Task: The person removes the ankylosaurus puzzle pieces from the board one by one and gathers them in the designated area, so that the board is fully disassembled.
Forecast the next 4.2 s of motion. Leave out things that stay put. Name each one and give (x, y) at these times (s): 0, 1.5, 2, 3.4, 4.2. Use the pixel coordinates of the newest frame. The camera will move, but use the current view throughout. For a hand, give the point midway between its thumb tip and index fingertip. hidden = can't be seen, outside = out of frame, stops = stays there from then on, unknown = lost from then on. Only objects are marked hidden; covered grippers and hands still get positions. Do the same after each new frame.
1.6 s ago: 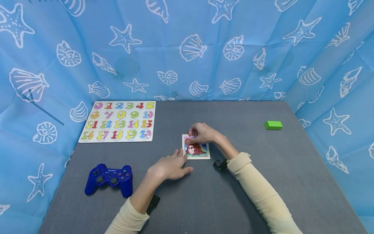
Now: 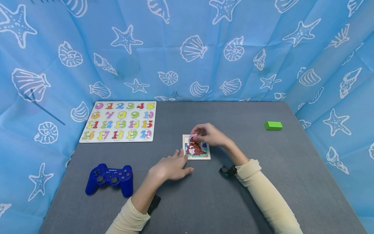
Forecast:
purple and red puzzle piece: (195, 137) hidden hidden hidden (219, 136)
purple and brown puzzle piece: hidden (196, 140) (195, 140) (196, 138) (227, 134)
right hand: (197, 137) (212, 136) (198, 140) (196, 140) (228, 134)

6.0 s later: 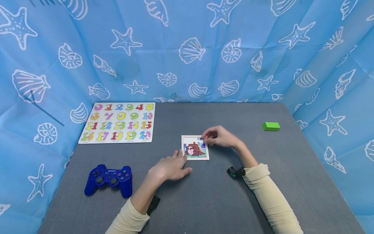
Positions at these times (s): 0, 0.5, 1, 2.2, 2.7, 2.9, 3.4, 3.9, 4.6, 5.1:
purple and white puzzle piece: (202, 140) (201, 141) (200, 140) (236, 135) stops
right hand: (207, 141) (203, 144) (202, 142) (238, 136) (238, 136) (237, 135) (228, 136) (206, 141) (189, 147) (189, 147)

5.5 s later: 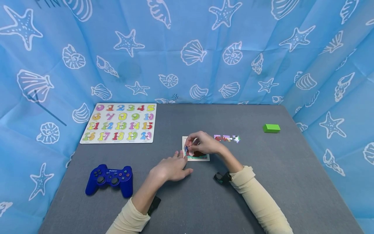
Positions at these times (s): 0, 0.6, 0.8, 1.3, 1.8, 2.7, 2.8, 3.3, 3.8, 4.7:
dinosaur face puzzle piece: (188, 148) (196, 145) (206, 145) (218, 147) stops
right hand: (191, 148) (200, 144) (210, 143) (221, 145) (217, 144) (199, 147) (198, 148) (199, 148) (199, 147) (200, 145)

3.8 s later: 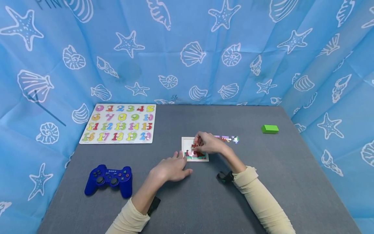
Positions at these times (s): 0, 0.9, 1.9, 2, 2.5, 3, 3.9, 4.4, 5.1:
brown dinosaur body puzzle piece: (195, 148) (196, 146) (228, 146) (228, 146) (227, 148) hidden hidden hidden hidden
right hand: (199, 147) (199, 145) (231, 145) (232, 146) (232, 145) (221, 146) (203, 150) (203, 149) (208, 149)

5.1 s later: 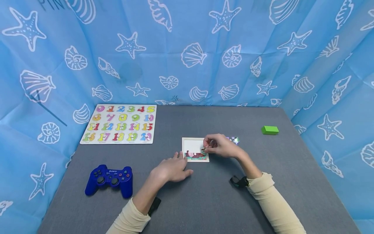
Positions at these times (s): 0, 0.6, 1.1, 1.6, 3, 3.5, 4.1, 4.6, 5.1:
blue and brown puzzle piece: (206, 148) (229, 146) (237, 148) (236, 148) (237, 149) (237, 149) (237, 149) hidden hidden
green and pink puzzle piece: (189, 157) (189, 157) (189, 157) (189, 157) (189, 155) (190, 154) (192, 153) (206, 155) (219, 158)
right hand: (209, 150) (232, 147) (239, 148) (239, 146) (192, 154) (192, 155) (195, 153) (210, 152) (223, 156)

